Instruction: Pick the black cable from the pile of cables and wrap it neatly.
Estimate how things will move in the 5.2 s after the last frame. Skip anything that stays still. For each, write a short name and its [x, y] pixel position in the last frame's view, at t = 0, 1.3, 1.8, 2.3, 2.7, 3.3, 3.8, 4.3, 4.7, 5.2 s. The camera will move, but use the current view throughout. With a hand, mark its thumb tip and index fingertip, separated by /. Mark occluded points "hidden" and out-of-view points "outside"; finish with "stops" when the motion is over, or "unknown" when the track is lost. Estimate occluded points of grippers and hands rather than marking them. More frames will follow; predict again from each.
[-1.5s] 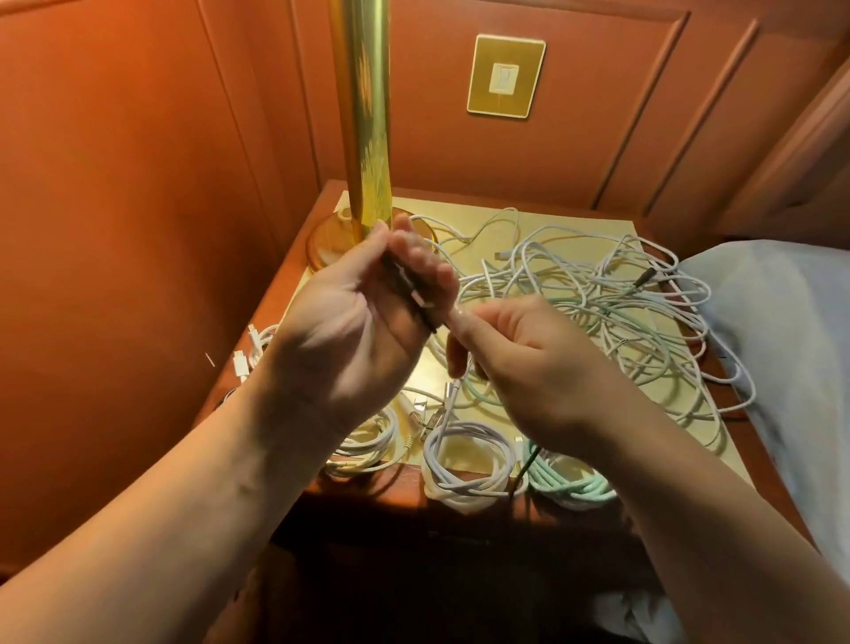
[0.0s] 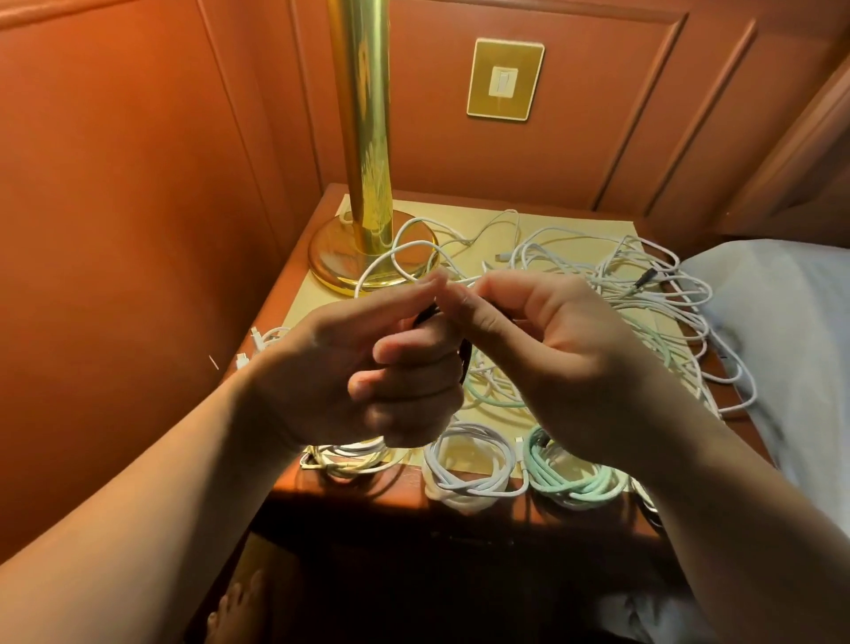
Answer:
black USB cable: [449, 332] [391, 274] [384, 257] [410, 266] [417, 288] [341, 261] [420, 298] [455, 280] [481, 245] [452, 272]
left hand: [452, 280]/[400, 350] [348, 217]/[364, 263] [327, 207]/[349, 250] [370, 231]/[375, 275] [394, 240]/[398, 292] [290, 209]/[300, 240] [391, 232]/[393, 278] [447, 252]/[431, 248] [457, 304]/[432, 293] [423, 302]/[437, 278]
right hand: [454, 292]/[449, 349] [473, 310]/[451, 322] [432, 326]/[433, 344] [454, 295]/[436, 310] [435, 338]/[400, 348] [434, 395]/[441, 363] [442, 313]/[424, 325] [496, 264]/[472, 299] [542, 235]/[520, 263] [492, 267]/[477, 300]

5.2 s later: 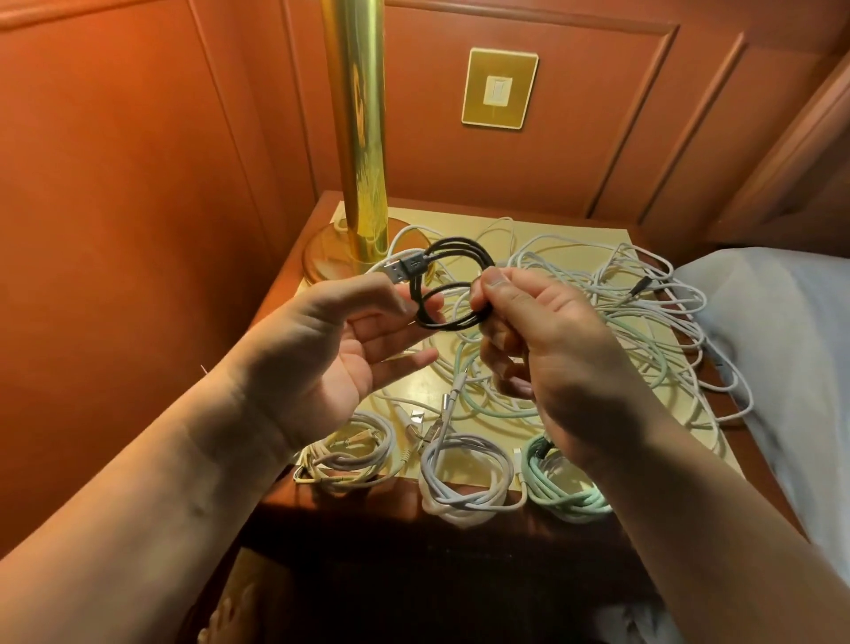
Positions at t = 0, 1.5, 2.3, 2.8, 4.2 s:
black USB cable: [449, 283] [433, 305] [435, 337] [443, 347] [391, 307]
left hand: [420, 313]/[434, 289] [417, 280]/[406, 271] [431, 315]/[428, 315] [434, 326]/[414, 335] [379, 284]/[382, 321]
right hand: [490, 278]/[474, 312] [465, 298]/[450, 339] [448, 332]/[456, 365] [462, 321]/[463, 352] [420, 273]/[416, 321]

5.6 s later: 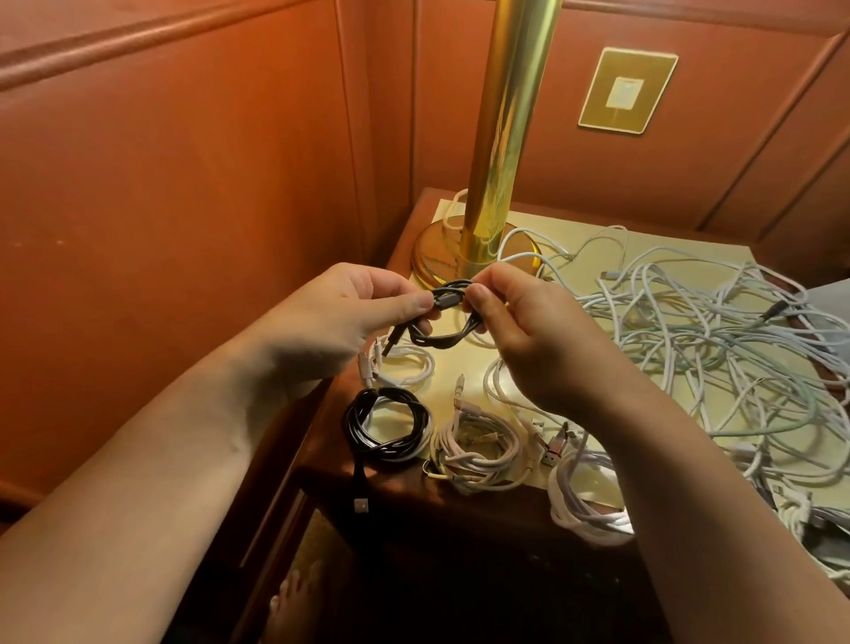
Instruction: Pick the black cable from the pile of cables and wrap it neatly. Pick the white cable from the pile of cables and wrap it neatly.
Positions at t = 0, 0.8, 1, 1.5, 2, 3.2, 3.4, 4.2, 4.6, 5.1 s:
black USB cable: [441, 315] [429, 308] [428, 292] [399, 324] [389, 347] [424, 351] stops
white USB cable: hidden hidden hidden hidden hidden hidden [538, 316] [592, 236] [529, 205] [585, 232]
left hand: [428, 301]/[433, 327] [445, 301]/[433, 278] [435, 270]/[411, 253] [420, 310]/[404, 293] [412, 345]/[395, 324] [517, 346]/[511, 338] [545, 319]/[538, 318] [603, 216]/[603, 221] [468, 179]/[469, 177] [620, 292]/[611, 284]
right hand: [472, 287]/[465, 312] [459, 286]/[466, 327] [456, 285]/[463, 322] [427, 304]/[436, 328] [412, 325]/[431, 342] [564, 329]/[570, 331] [584, 327]/[584, 317] [613, 299]/[603, 289] [622, 307]/[619, 308] [597, 300]/[595, 289]

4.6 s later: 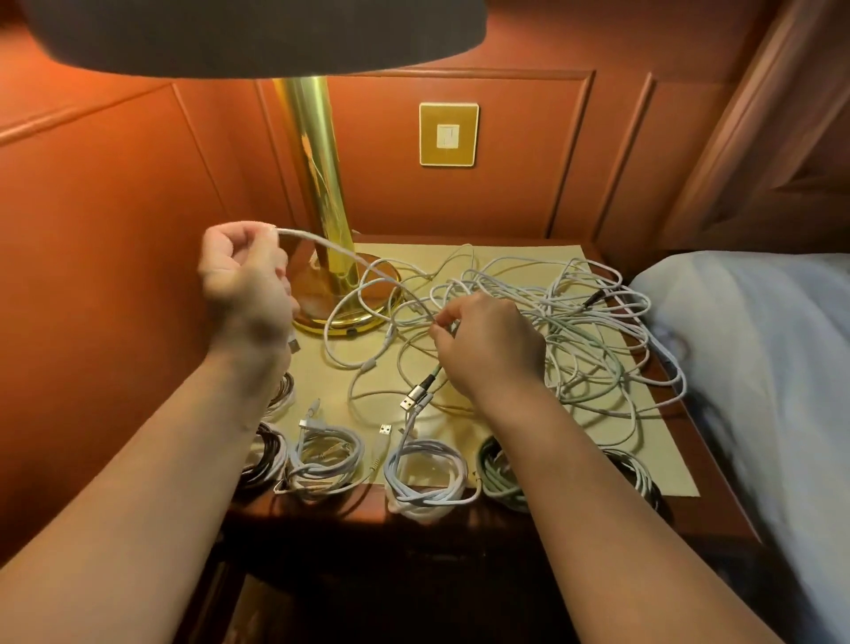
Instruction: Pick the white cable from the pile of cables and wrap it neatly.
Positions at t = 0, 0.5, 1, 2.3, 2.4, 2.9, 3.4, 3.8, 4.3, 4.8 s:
white USB cable: [332, 246] [383, 261] [286, 239] [290, 250] [321, 233] [417, 301] [324, 246] [411, 295] [425, 311] [429, 289]
left hand: [267, 234]/[270, 232] [416, 305]/[414, 299] [336, 254]/[338, 253] [337, 249]/[353, 266] [384, 278]/[382, 301] [410, 309]/[400, 317] [327, 256]/[331, 274] [424, 316]/[410, 328] [435, 337]/[424, 346] [426, 306]/[414, 311]
right hand: [437, 315]/[440, 316] [406, 314]/[410, 305] [439, 321]/[446, 316] [437, 326]/[449, 326] [433, 326]/[446, 327] [427, 336]/[443, 335] [447, 349]/[452, 352] [432, 343]/[442, 344] [433, 351]/[438, 344] [451, 349]/[456, 341]

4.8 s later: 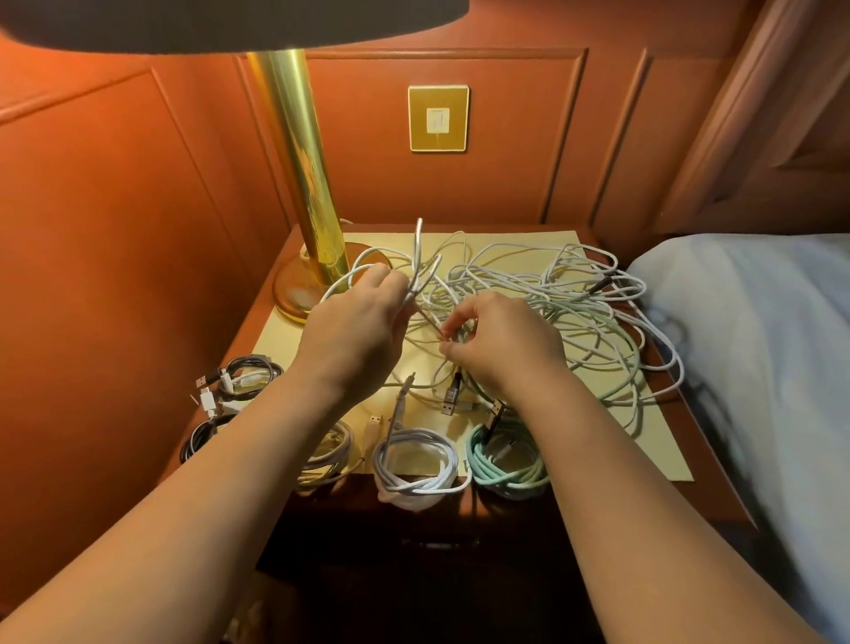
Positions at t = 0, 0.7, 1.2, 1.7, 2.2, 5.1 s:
white USB cable: [417, 276] [421, 292] [427, 296] [380, 239] [419, 300] outside
left hand: [413, 293]/[401, 298] [429, 315]/[419, 324] [441, 318]/[438, 321] [397, 256]/[402, 263] [431, 323]/[424, 325] outside
right hand: [441, 337]/[447, 329] [437, 342]/[443, 336] [434, 340]/[433, 331] [444, 344]/[451, 334] [433, 337]/[438, 336] outside

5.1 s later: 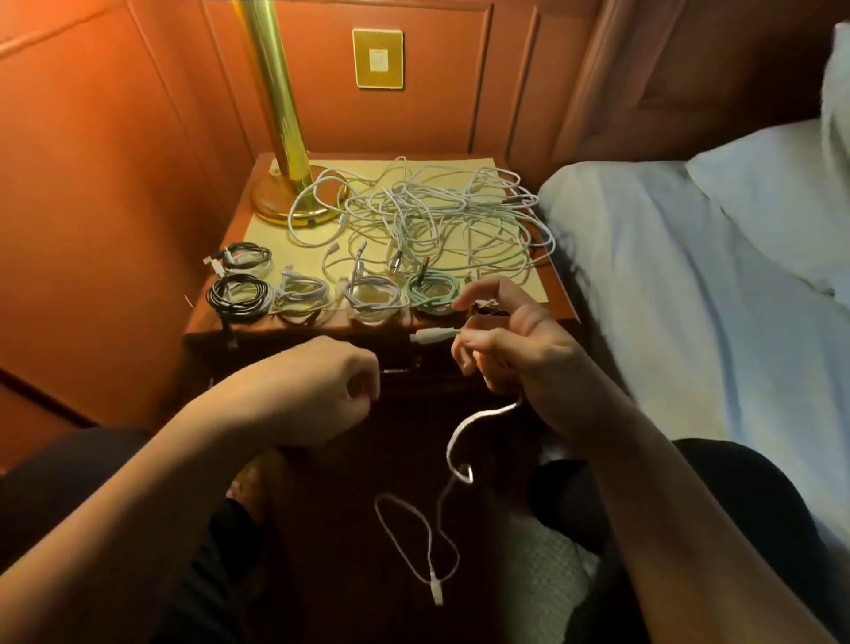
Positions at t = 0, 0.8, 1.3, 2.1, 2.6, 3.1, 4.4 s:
white USB cable: [454, 471] [458, 518] [424, 530] [411, 460] [333, 442] [369, 438] [300, 166]
left hand: [379, 407]/[378, 399] [394, 479]/[418, 484] [371, 405]/[376, 462] [392, 423]/[364, 476] [291, 348]/[320, 386] [361, 392]/[378, 460] [267, 103]/[320, 131]
right hand: [464, 338]/[453, 310] [424, 424]/[431, 458] [376, 428]/[364, 457] [409, 393]/[411, 433] [350, 457]/[366, 495] [376, 418]/[376, 410] [321, 165]/[350, 203]

